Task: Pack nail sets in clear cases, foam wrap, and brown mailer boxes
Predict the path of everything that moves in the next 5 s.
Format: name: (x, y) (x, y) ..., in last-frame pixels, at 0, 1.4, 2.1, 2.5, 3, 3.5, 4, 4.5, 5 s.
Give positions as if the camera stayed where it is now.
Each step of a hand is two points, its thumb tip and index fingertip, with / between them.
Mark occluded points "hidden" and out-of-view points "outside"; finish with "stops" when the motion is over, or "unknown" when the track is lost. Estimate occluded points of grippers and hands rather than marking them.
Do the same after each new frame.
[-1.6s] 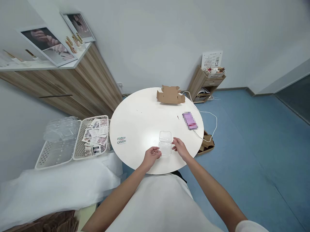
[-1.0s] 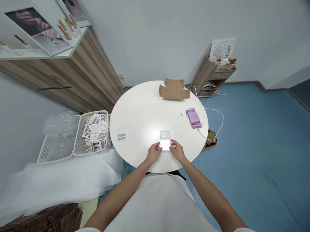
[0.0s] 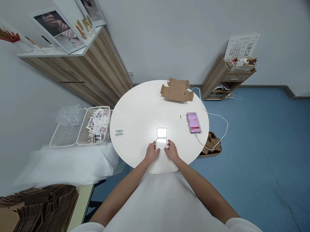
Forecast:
press-on nail set card: (120, 132) (120, 132) (121, 134) (120, 134) (134, 140) (161, 145) stops
left hand: (159, 149)/(157, 144) (117, 143)/(118, 137) (116, 138)/(119, 130) (117, 139)/(118, 129) (131, 146)/(132, 135) (157, 151)/(158, 140) (158, 150)/(159, 140) (157, 151)/(159, 138) (154, 147)/(156, 141)
right hand: (166, 149)/(168, 141) (138, 145)/(138, 139) (124, 137)/(124, 130) (124, 137)/(125, 129) (139, 146)/(140, 135) (164, 151)/(165, 140) (165, 149)/(165, 139) (165, 150)/(165, 138) (167, 148)/(167, 139)

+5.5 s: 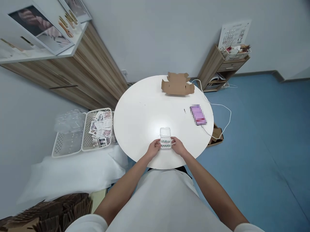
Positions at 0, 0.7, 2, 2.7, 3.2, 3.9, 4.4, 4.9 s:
clear plastic hinged case: (166, 139) (161, 143) (161, 150) (163, 149) (171, 146) (172, 140) (149, 138) (126, 135)
press-on nail set card: (166, 144) (161, 148) (161, 150) (163, 150) (171, 147) (173, 141) (149, 139) (127, 135)
left hand: (161, 144)/(161, 140) (154, 149)/(155, 144) (155, 150)/(156, 144) (156, 149)/(158, 144) (167, 151)/(168, 149) (167, 145)/(166, 140) (147, 144)/(144, 138) (123, 138)/(123, 136)
right hand: (174, 146)/(171, 138) (168, 137)/(166, 139) (168, 151)/(167, 146) (170, 154)/(171, 149) (177, 151)/(179, 146) (179, 143)/(179, 139) (153, 143)/(154, 137) (128, 138)/(131, 133)

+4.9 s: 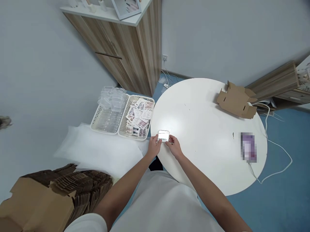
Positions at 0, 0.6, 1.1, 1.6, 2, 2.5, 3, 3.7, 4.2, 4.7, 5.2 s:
white foam wrap sheet: (102, 150) (102, 150) (102, 150) (102, 150) (102, 150) (102, 150) (105, 154) (95, 159) (95, 160) (161, 149) (199, 152)
left hand: (161, 139)/(159, 134) (159, 139)/(156, 134) (158, 141)/(154, 135) (154, 171)/(151, 164) (133, 174)/(129, 168) (125, 170)/(122, 163) (125, 171)/(122, 164) (106, 164)/(107, 158) (121, 163)/(118, 155) (159, 158)/(149, 150) (190, 151)/(181, 136)
right hand: (167, 142)/(169, 135) (165, 140)/(167, 133) (166, 141)/(169, 134) (163, 160)/(160, 154) (140, 168)/(136, 156) (132, 151)/(127, 143) (131, 148)/(128, 146) (111, 166)/(107, 167) (130, 155)/(124, 146) (187, 154)/(181, 149) (219, 168)/(215, 161)

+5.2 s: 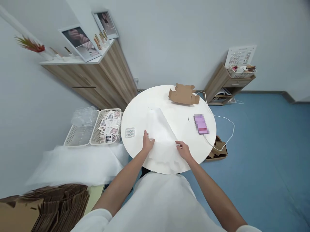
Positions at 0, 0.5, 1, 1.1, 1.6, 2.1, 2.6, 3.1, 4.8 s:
clear plastic hinged case: (130, 133) (130, 133) (130, 133) (130, 133) (130, 133) (130, 133) (138, 133) (165, 140) (170, 141)
press-on nail set card: (130, 133) (130, 133) (130, 133) (130, 133) (130, 133) (130, 133) (138, 134) (165, 140) (169, 142)
left hand: (154, 140)/(145, 130) (157, 140)/(152, 132) (161, 152)/(162, 144) (161, 152)/(162, 144) (158, 153)/(158, 143) (128, 137)/(124, 133) (132, 138)/(130, 133) (158, 142)/(158, 137) (164, 146)/(163, 141)
right hand: (178, 146)/(175, 142) (178, 149)/(177, 145) (177, 150)/(176, 146) (177, 151)/(176, 146) (174, 147)/(174, 140) (137, 139)/(136, 131) (143, 142)/(142, 133) (171, 150)/(170, 140) (177, 152)/(175, 144)

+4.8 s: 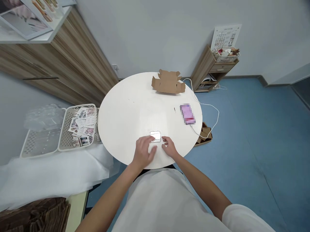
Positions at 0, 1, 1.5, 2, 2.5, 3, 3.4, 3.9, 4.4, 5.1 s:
white foam wrap sheet: (153, 131) (154, 132) (153, 133) (152, 134) (152, 136) (150, 139) (151, 140) (150, 139) (149, 144) (149, 142)
left hand: (149, 143)/(148, 138) (143, 149)/(143, 150) (141, 145)/(142, 145) (149, 151)/(151, 142) (149, 154)/(151, 146) (147, 151)/(147, 151) (140, 145)/(140, 146) (147, 153)/(148, 144) (146, 158)/(147, 152) (137, 143)/(136, 138)
right hand: (164, 146)/(162, 138) (165, 150)/(166, 147) (165, 149)/(163, 146) (159, 151)/(157, 142) (156, 153)/(155, 147) (153, 151)/(154, 150) (159, 143)/(159, 140) (153, 153)/(153, 146) (152, 160)/(153, 153) (159, 142)/(161, 137)

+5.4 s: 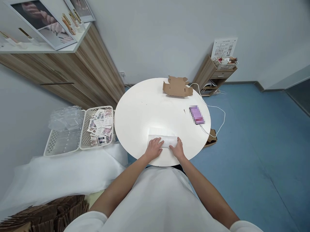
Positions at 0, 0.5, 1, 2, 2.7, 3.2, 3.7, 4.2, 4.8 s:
left hand: (161, 149)/(164, 142) (162, 152)/(165, 144) (166, 155)/(168, 143) (155, 146)/(151, 144) (166, 152)/(167, 149) (162, 149)/(165, 144) (164, 152)/(165, 144) (161, 150)/(161, 148) (160, 142)/(154, 140)
right hand: (171, 145)/(178, 137) (173, 143)/(175, 139) (170, 145)/(168, 141) (169, 149)/(167, 140) (168, 145)/(165, 141) (168, 146)/(166, 141) (167, 153)/(162, 145) (166, 149)/(166, 148) (166, 139)/(167, 138)

